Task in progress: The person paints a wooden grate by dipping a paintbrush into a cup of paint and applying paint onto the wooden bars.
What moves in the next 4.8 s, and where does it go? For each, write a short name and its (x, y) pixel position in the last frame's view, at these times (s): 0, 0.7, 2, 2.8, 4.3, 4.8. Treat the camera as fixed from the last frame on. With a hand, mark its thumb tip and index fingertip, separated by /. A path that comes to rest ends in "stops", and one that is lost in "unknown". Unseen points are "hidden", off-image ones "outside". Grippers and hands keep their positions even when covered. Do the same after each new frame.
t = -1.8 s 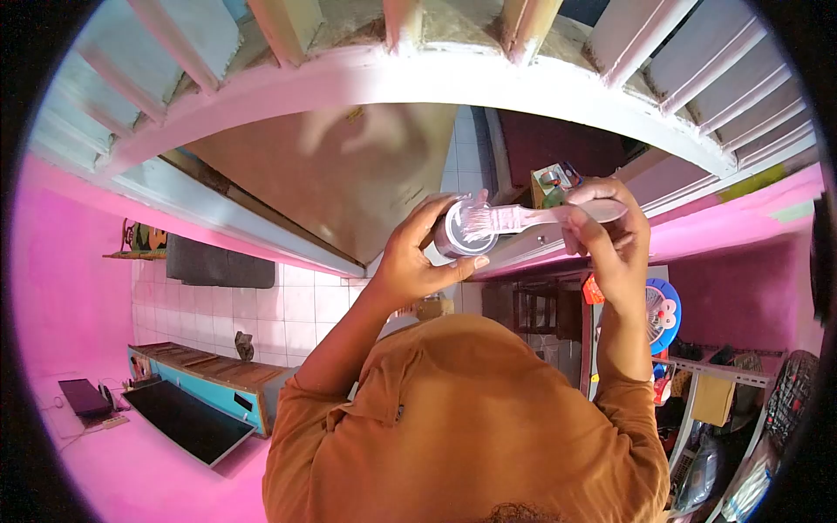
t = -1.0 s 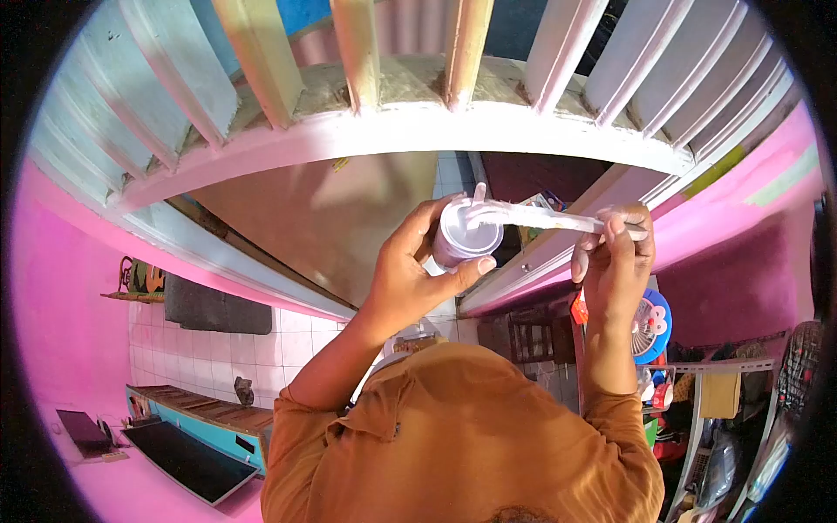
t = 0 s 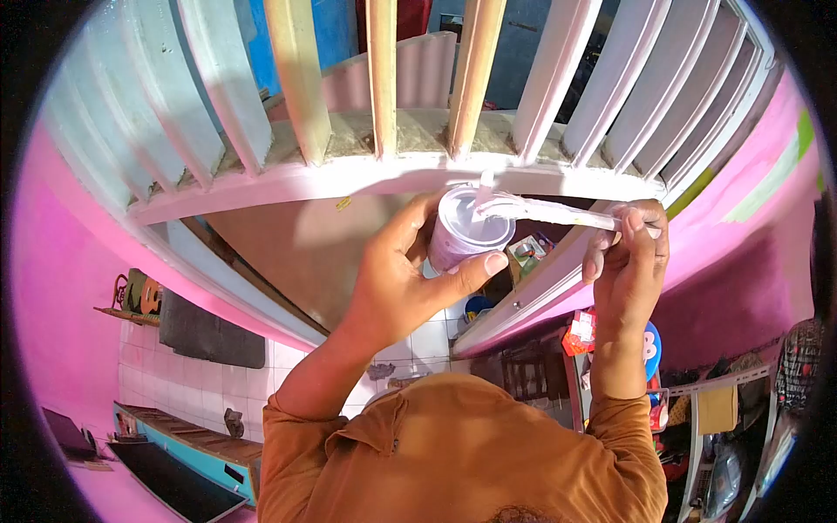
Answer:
small cup of paint with stir stick: (471, 226) (465, 203) (428, 271) (416, 308) (408, 311) (407, 311)
paint-covered paintbrush: (560, 213) (562, 189) (534, 158) outside hidden hidden
left hand: (495, 263)/(472, 192) (493, 239)/(470, 176) (449, 304)/(424, 241) (432, 334)/(412, 282) (427, 336)/(407, 288) (426, 337)/(406, 287)
right hand: (631, 210)/(623, 216) (627, 197)/(620, 177) (557, 183)/(576, 168) outside unknown

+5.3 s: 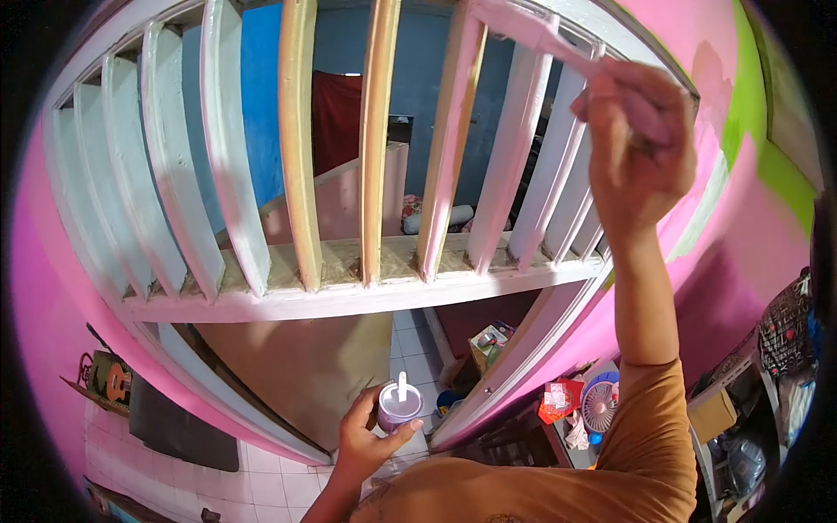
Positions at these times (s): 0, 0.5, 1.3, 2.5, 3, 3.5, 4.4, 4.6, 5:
small cup of paint with stir stick: (399, 407) (401, 407) (403, 405) (412, 406) (415, 411) (417, 415) (399, 401) (392, 400) (387, 399)
paint-covered paintbrush: (570, 55) (548, 100) (566, 128) (559, 145) (522, 234) (512, 258) (489, 297) (476, 313) (487, 305)
left hand: (419, 424)/(395, 388) (418, 422)/(395, 389) (422, 422)/(397, 388) (432, 423)/(406, 388) (437, 425)/(406, 394) (439, 428)/(404, 399) (418, 418)/(394, 384) (408, 418)/(388, 383) (403, 417)/(385, 382)
right hand: (593, 86)/(611, 67) (582, 130)/(588, 115) (582, 165)/(602, 148) (581, 176)/(585, 155) (536, 263)/(540, 248) (529, 283)/(542, 269) (514, 314)/(518, 305) (514, 320)/(519, 311) (505, 325)/(513, 314)

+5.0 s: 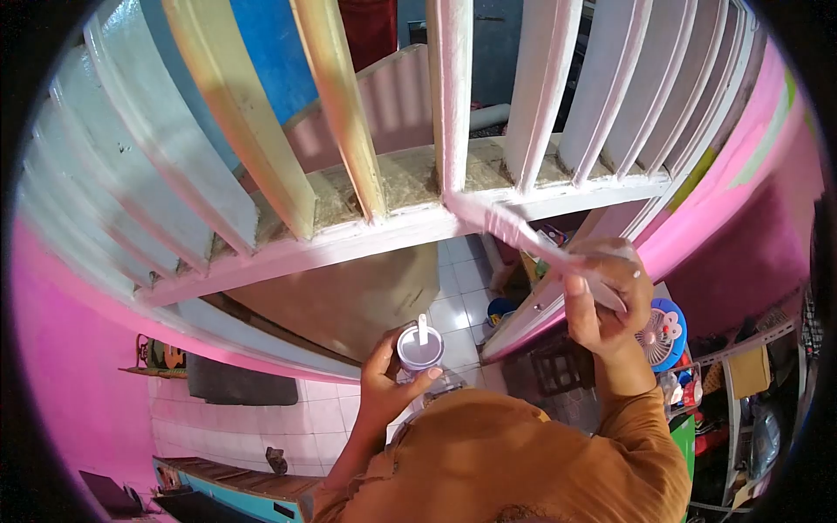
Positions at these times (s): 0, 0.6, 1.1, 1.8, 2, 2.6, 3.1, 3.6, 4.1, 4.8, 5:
small cup of paint with stir stick: (420, 349) (426, 353) (432, 351) (430, 360) (432, 359) (432, 357) (423, 356) (412, 345) (422, 342) (419, 326) (425, 323)
paint-covered paintbrush: (539, 246) (560, 220) (573, 222) outside hidden hidden (626, 119) (500, 283) (460, 335) (480, 299) (487, 298)
left hand: (439, 370)/(417, 327) (446, 373)/(422, 332) (453, 371)/(426, 330) (453, 379)/(423, 340) (454, 380)/(425, 339) (455, 376)/(425, 335) (446, 377)/(417, 336) (435, 364)/(395, 327) (445, 362)/(406, 317) (442, 351)/(399, 301) (450, 345)/(412, 299)
right hand: (564, 274)/(575, 262) (576, 256)/(596, 241) (582, 263)/(606, 246) (681, 8)/outside unknown

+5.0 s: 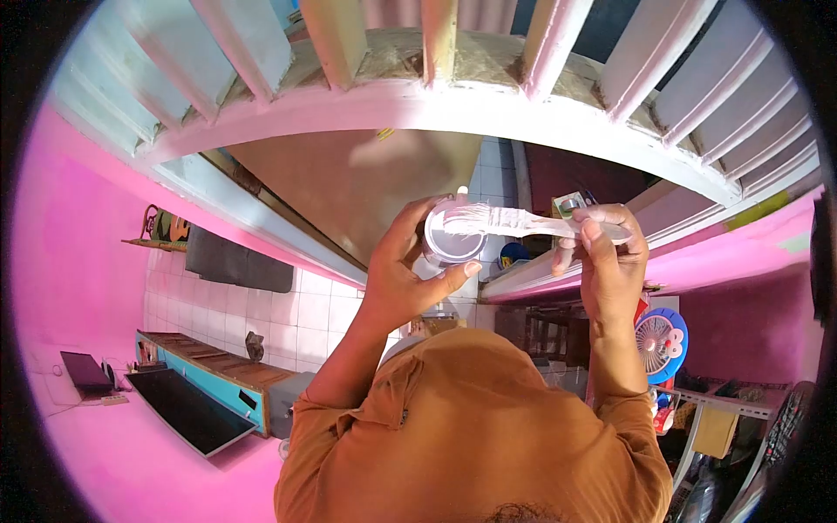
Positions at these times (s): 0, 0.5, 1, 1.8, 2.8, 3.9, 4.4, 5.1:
small cup of paint with stir stick: (454, 233) (472, 230) (503, 226) (543, 217) (545, 206) hidden (501, 245) (497, 258)
paint-covered paintbrush: (536, 225) (556, 226) (594, 230) (640, 235) (659, 225) (707, 132) (727, 121) (700, 125)
left hand: (474, 267)/(446, 201) (488, 265)/(457, 193) (520, 266)/(495, 191) (559, 258)/(538, 179) (560, 245)/(539, 171) unknown
right hand: (587, 220)/(577, 218) (622, 221)/(600, 224) (653, 228)/(626, 229) (692, 245)/(667, 238) (704, 230)/(686, 217) (722, 121)/(722, 110) (736, 104)/(728, 109) (705, 130)/(701, 111)

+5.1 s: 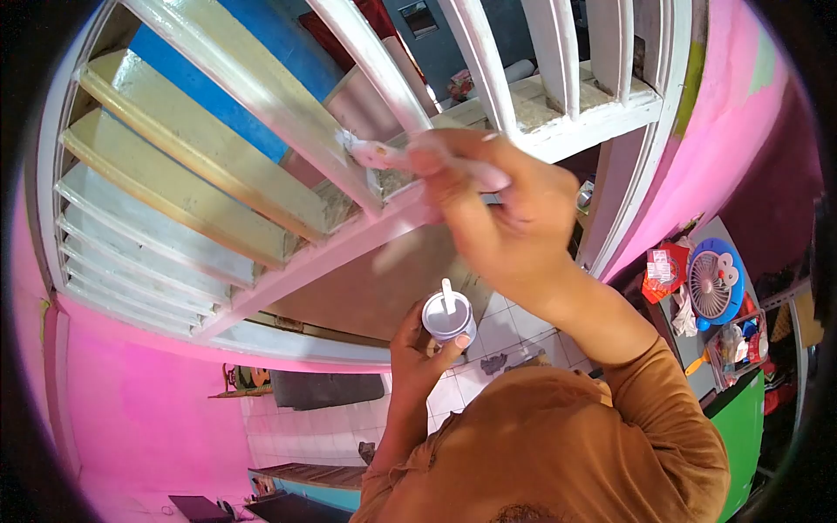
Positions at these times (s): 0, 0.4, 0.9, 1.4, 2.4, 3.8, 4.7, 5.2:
small cup of paint with stir stick: (449, 319) (449, 320) (455, 322) (454, 326) (455, 336) stops
paint-covered paintbrush: (418, 162) (443, 187) (406, 141) (371, 103) outside outside outside (431, 176)
left hand: (467, 337)/(439, 295) (467, 339)/(440, 299) (475, 342)/(449, 299) (474, 345)/(450, 305) (474, 354)/(450, 316) (463, 355)/(441, 322) (470, 351)/(446, 316) (470, 353)/(447, 319)
right hand: (420, 164)/(420, 144) (455, 182)/(446, 168) (398, 127)/(413, 118) (346, 89)/(367, 90) outside outside outside (463, 226)/(459, 182)

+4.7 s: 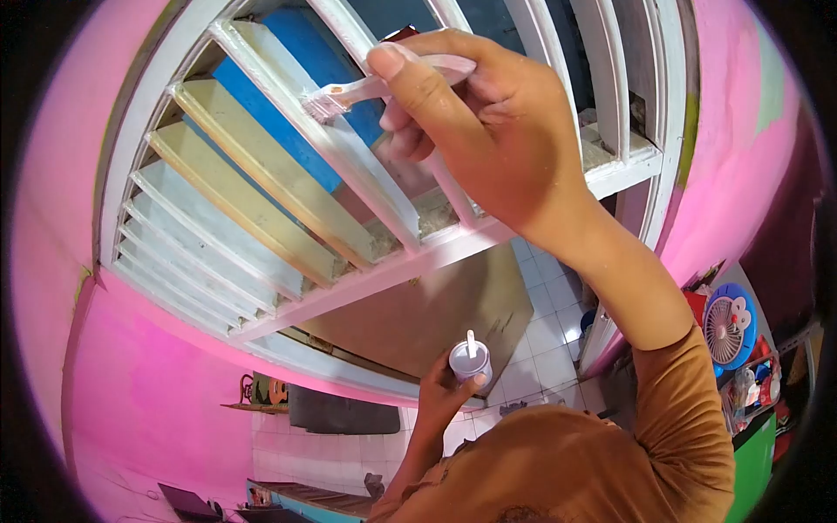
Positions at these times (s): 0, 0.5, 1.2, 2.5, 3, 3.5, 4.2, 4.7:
paint-covered paintbrush: (379, 86) (454, 224) (404, 204) (241, 20) (234, 2) (290, 67) (427, 154) (374, 281)
right hand: (394, 75)/(380, 80) (473, 260)/(472, 229) (438, 244)/(424, 211) (285, 26)/(279, 12) (260, 8)/outside (359, 52)/(303, 48) (498, 199)/(493, 148) (393, 303)/(365, 283)

